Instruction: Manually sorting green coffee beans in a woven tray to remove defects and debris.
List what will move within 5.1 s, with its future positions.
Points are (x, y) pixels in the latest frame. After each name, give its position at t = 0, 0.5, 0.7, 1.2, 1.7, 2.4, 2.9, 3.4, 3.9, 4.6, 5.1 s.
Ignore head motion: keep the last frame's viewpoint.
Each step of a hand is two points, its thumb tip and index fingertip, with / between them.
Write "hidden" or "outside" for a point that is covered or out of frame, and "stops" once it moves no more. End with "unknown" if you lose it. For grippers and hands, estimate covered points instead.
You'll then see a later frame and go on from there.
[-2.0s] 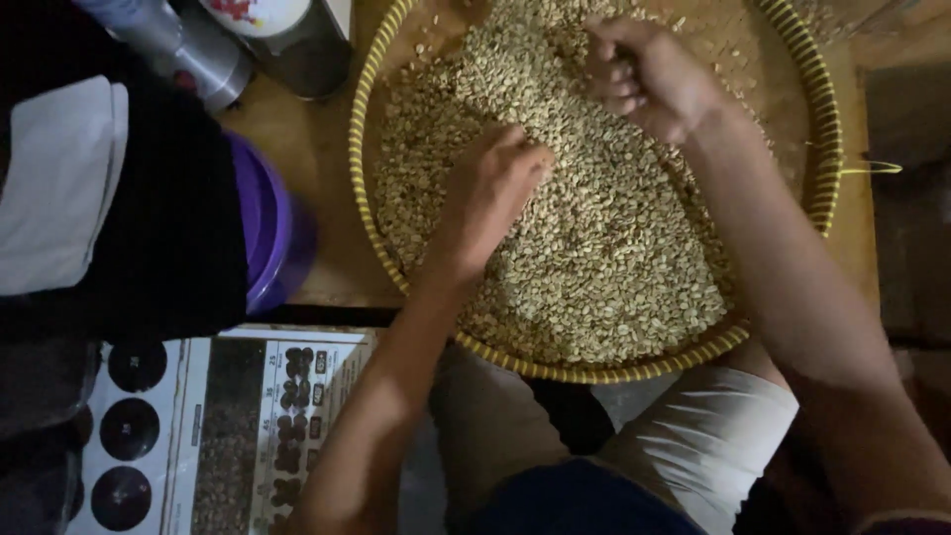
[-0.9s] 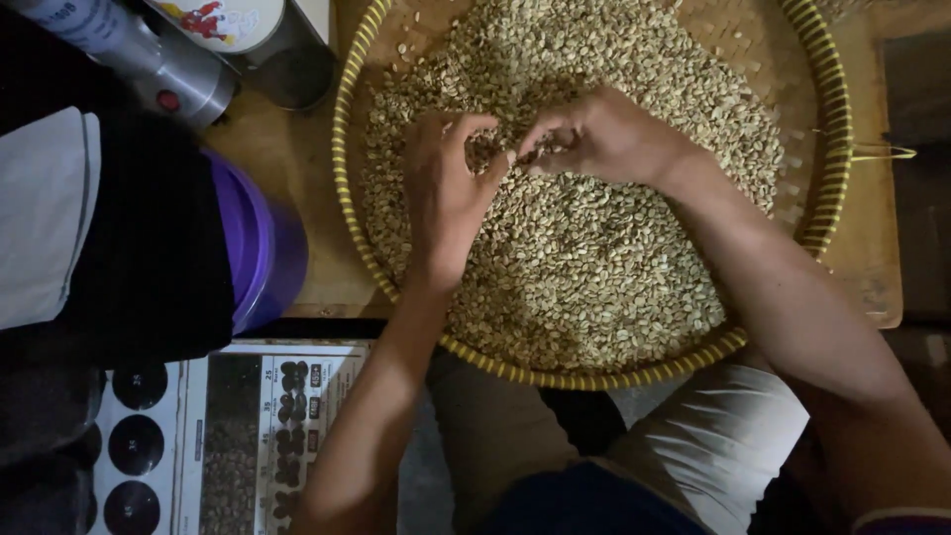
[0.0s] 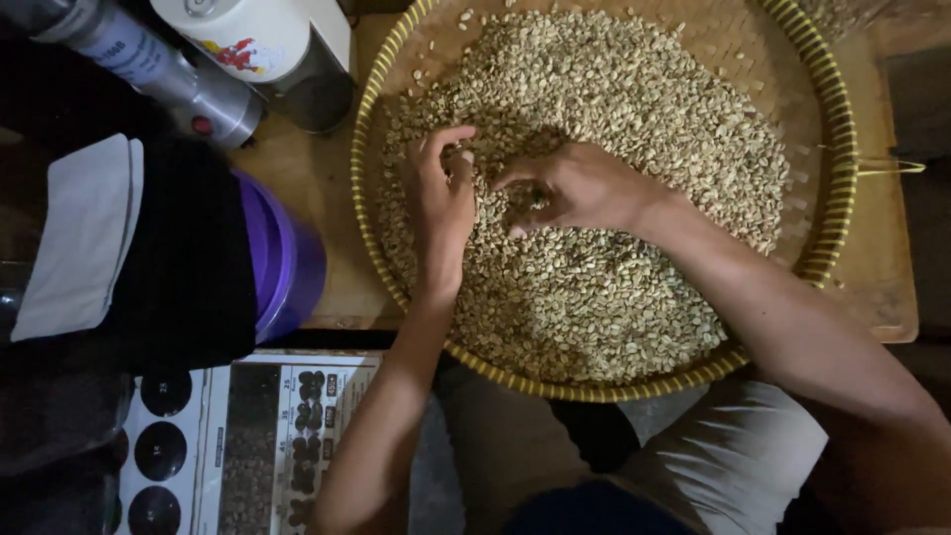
left hand: (462, 158)/(472, 135) (498, 167)/(491, 135) (464, 147)/(477, 126) (475, 151)/(483, 130) (494, 174)/(498, 160) (496, 177)/(500, 172) (491, 174)/(497, 170) (485, 166)/(505, 162) (510, 168)/(500, 151) (520, 188)/(518, 170) (521, 196)/(523, 182)
right hand: (514, 224)/(504, 190) (582, 122)/(566, 99) (556, 160)/(545, 140) (562, 148)/(544, 129) (559, 147)/(546, 133) (537, 175)/(531, 162) (538, 161)/(531, 148) (582, 97)/(584, 115) (563, 108)/(545, 128) (552, 153)/(545, 162) (556, 176)/(544, 173)

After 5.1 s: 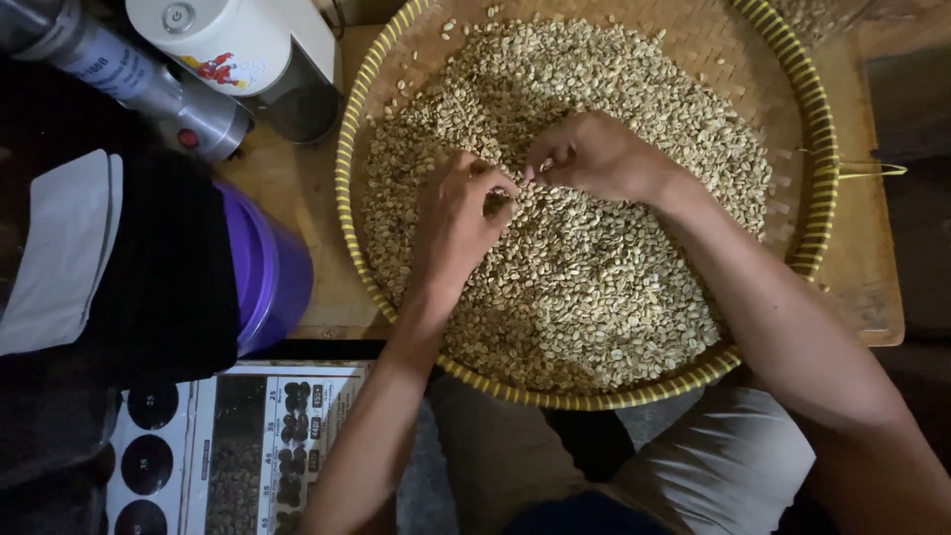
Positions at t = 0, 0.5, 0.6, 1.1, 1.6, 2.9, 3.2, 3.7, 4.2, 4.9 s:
left hand: (509, 204)/(509, 191) (480, 186)/(494, 177) (474, 186)/(493, 177) (495, 207)/(520, 199) (492, 195)/(505, 183) (504, 194)/(511, 189) (536, 218)/(532, 206) (539, 225)/(538, 197) (532, 210)/(524, 187) (497, 191)/(504, 177)
right hand: (542, 185)/(531, 181) (544, 177)/(536, 172) (547, 176)/(539, 175) (563, 146)/(549, 152) (581, 169)/(578, 196) (549, 194)/(537, 169) (546, 155)/(536, 160) (554, 102)/(577, 136) (559, 117)/(529, 127) (559, 157)/(546, 154)

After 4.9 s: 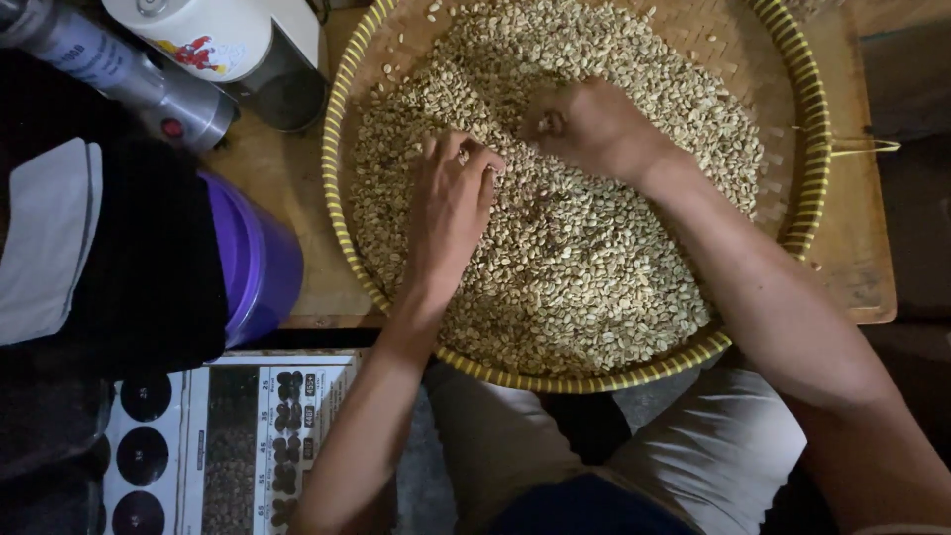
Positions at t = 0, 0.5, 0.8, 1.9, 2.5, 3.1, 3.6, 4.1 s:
left hand: (485, 178)/(492, 163) (487, 182)/(495, 164) (504, 190)/(500, 180) (490, 179)/(496, 171) (504, 195)/(502, 189) (498, 163)/(487, 157) (498, 164)/(489, 154) (490, 181)/(499, 165)
right hand: (546, 140)/(532, 138) (536, 183)/(523, 175) (546, 164)/(531, 158) (543, 160)/(530, 154) (545, 160)/(534, 155) (531, 170)/(522, 172) (526, 164)/(532, 175) (548, 183)/(540, 175)

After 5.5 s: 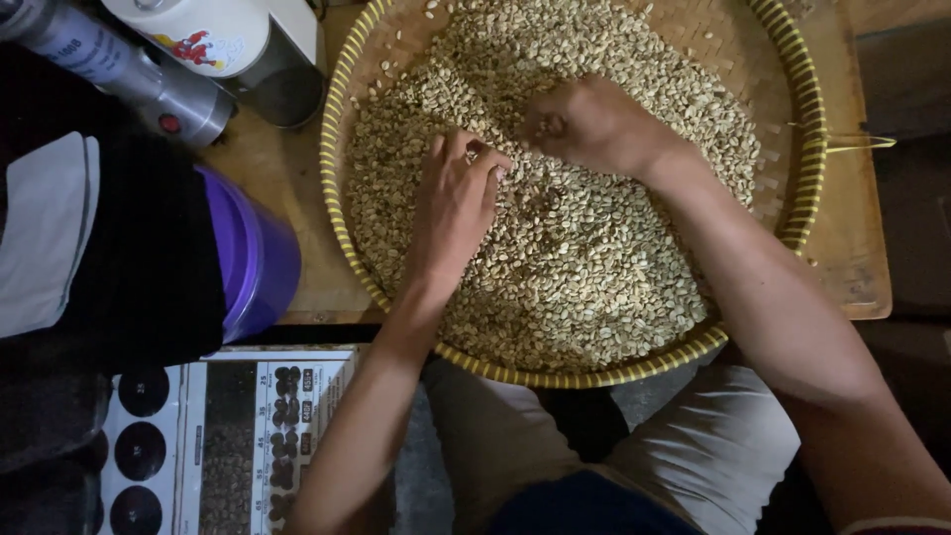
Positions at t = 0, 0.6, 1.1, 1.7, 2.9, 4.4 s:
left hand: (487, 176)/(501, 164) (492, 181)/(496, 163) (475, 169)/(479, 155) (457, 166)/(472, 145) (481, 159)/(476, 155) (507, 156)/(493, 131)
right hand: (540, 142)/(533, 138) (538, 170)/(525, 158) (527, 156)/(516, 159) (536, 140)/(521, 131) (525, 137)/(519, 137) outside

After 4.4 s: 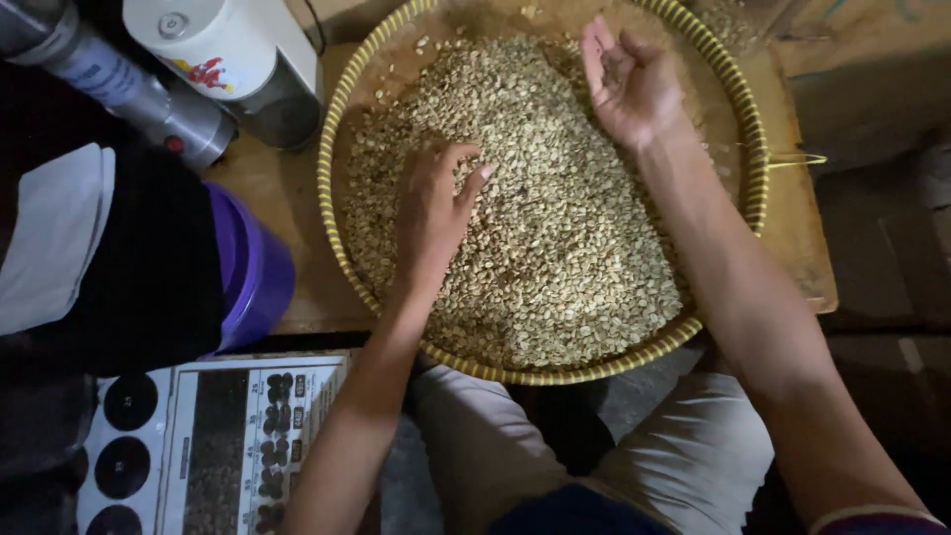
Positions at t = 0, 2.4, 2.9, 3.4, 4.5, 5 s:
left hand: (487, 167)/(474, 148) (500, 175)/(448, 131) (481, 176)/(453, 132) (498, 180)/(458, 132) (479, 173)/(476, 156) (495, 160)/(476, 157)

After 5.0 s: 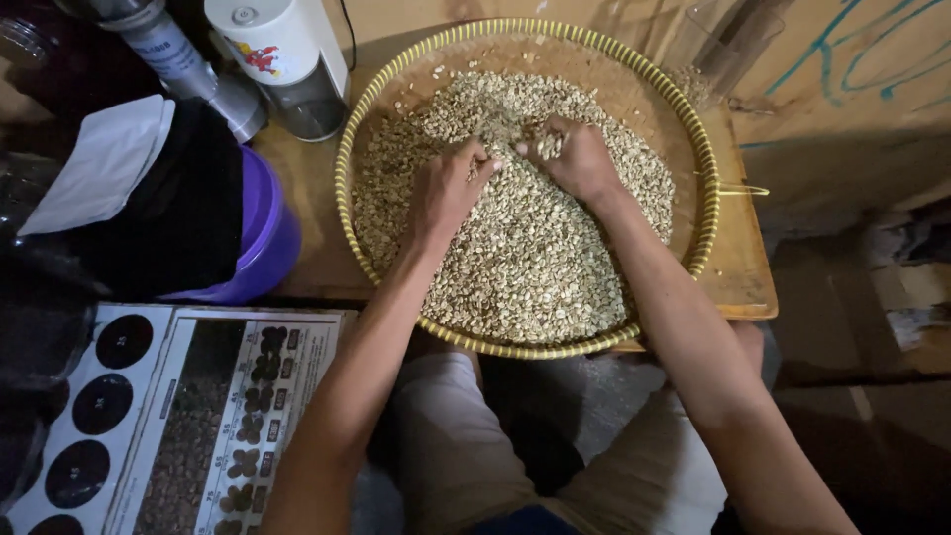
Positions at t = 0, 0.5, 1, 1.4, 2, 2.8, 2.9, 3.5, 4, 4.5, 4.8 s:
left hand: (496, 165)/(480, 162) (495, 172)/(496, 160) (502, 173)/(502, 163) (494, 176)/(489, 179) (504, 167)/(501, 159) (485, 167)/(503, 154) (491, 172)/(502, 161) (489, 202)/(496, 193) (493, 185)/(493, 181) (489, 170)/(482, 163) (515, 222)/(479, 173)
right hand: (526, 156)/(537, 146) (540, 150)/(539, 133) (533, 155)/(533, 145) (543, 165)/(541, 153) (536, 171)/(543, 161) (522, 174)/(522, 165) (523, 173)/(521, 161) (525, 165)/(521, 157) (523, 171)/(519, 162) (497, 197)/(498, 170) (529, 161)/(512, 141)

